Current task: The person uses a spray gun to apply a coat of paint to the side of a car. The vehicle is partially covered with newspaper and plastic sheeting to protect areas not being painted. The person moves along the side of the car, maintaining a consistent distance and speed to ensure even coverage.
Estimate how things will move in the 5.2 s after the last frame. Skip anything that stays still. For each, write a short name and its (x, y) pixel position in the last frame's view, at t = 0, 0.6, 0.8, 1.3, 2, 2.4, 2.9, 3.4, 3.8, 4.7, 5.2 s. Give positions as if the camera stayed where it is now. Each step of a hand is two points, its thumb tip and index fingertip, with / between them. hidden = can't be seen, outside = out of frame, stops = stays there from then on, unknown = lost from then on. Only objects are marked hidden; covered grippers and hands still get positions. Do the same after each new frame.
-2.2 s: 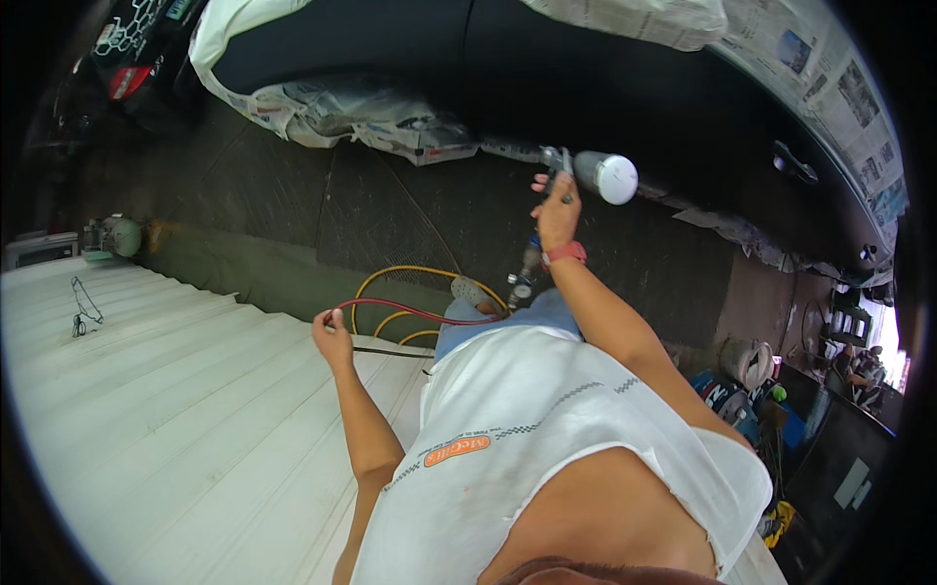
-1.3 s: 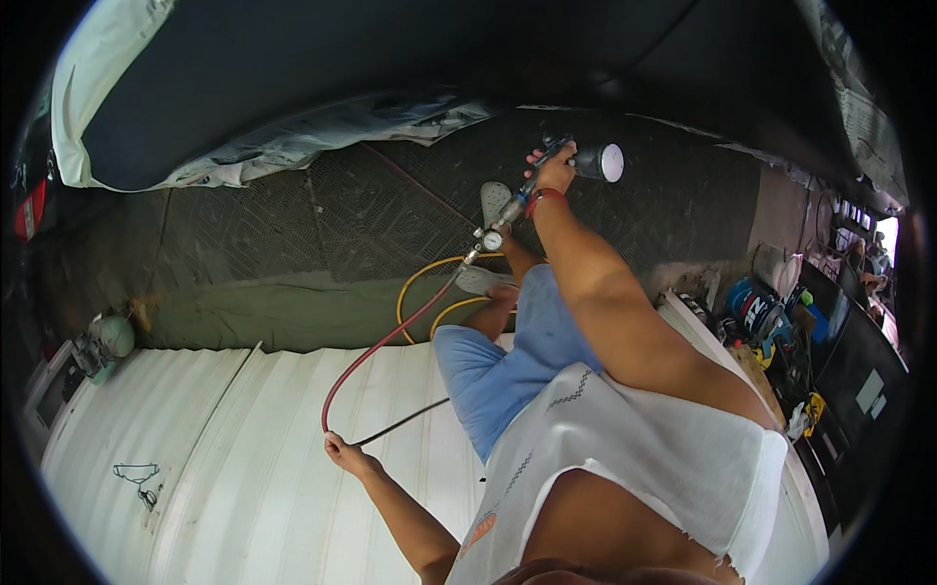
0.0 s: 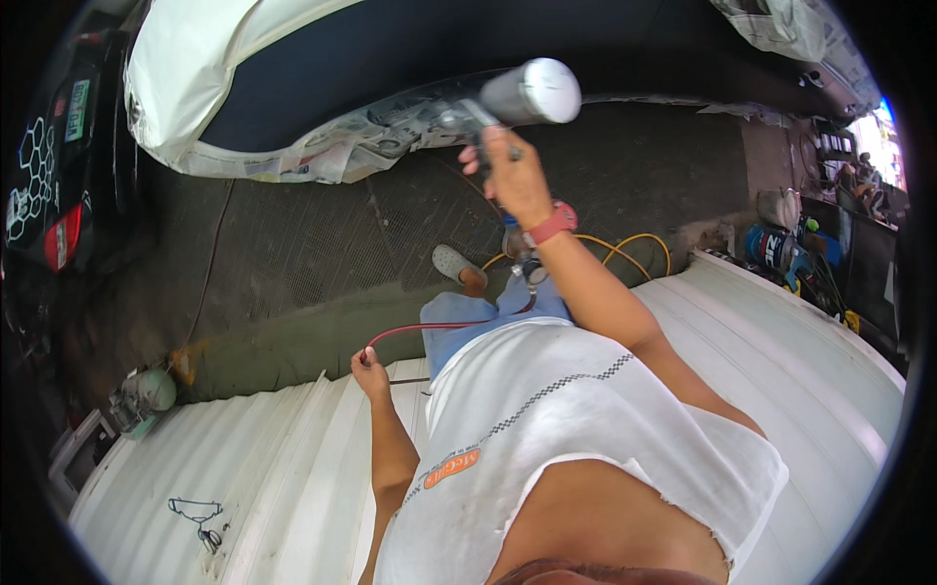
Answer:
spray gun with paint cup: (490, 117) (707, 112) (601, 91) (625, 50) (711, 44) (662, 85) (649, 156) (640, 170) (609, 96) (366, 273) (245, 373)
red air hose: (417, 326) (469, 290) (457, 308) (486, 306) (518, 296) (517, 312) (431, 318) (576, 234) (682, 212) hidden hidden
left hand: (368, 346)/(366, 350) (407, 295)/(400, 297) (396, 313)/(391, 314) (418, 314)/(413, 314) (439, 302)/(433, 303) (452, 306)/(443, 304) (376, 315)/(366, 319) (552, 227)/(527, 199) (691, 132)/(692, 75) (347, 266)/(331, 262) (215, 381)/(209, 370)
right hand: (494, 128)/(472, 138) (712, 104)/(677, 104) (611, 89)/(575, 95) (635, 43)/(597, 57) (720, 33)/(680, 36) (677, 81)/(640, 94) (655, 153)/(626, 146) (609, 160)/(636, 143) (563, 159)/(544, 140) (405, 312)/(399, 292) (291, 386)/(286, 365)

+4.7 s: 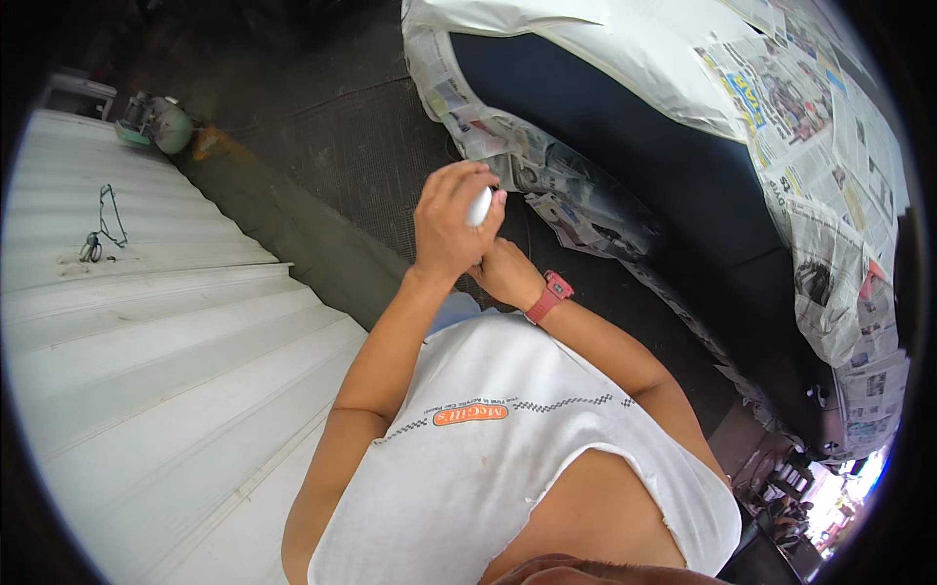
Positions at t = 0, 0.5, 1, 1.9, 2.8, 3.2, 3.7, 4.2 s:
spray gun with paint cup: (480, 214) (311, 174) (247, 111) outside outside outside outside outside
red air hose: hidden hidden (367, 112) outside outside outside outside outside
left hand: (496, 193)/(491, 180) (303, 146)/(304, 138) (250, 82)/(247, 80) outside outside outside outside outside
right hand: (458, 266)/(464, 252) (321, 222)/(331, 208) (259, 155)/(267, 152) outside outside outside outside outside

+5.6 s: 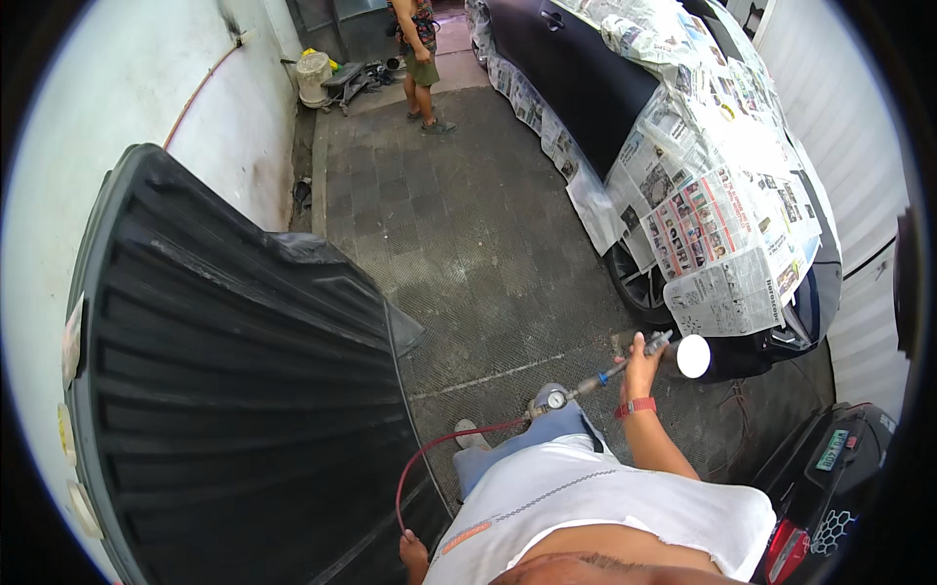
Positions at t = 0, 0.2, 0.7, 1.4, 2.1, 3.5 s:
spray gun with paint cup: (666, 350) (661, 364) (675, 358) (690, 493) (678, 448) (555, 117)
red air hose: (417, 455) (397, 444) (386, 384) (509, 223) (487, 151) (356, 84)
left hand: (408, 529)/(414, 540) (383, 514)/(388, 525) (361, 456)/(369, 467) (396, 221)/(401, 231) (380, 141)/(388, 157) (294, 50)/(288, 57)
right hand: (632, 324)/(659, 326) (631, 346)/(659, 353) (652, 331)/(677, 333) (708, 460)/(700, 464) (698, 417)/(687, 422) (555, 104)/(550, 113)

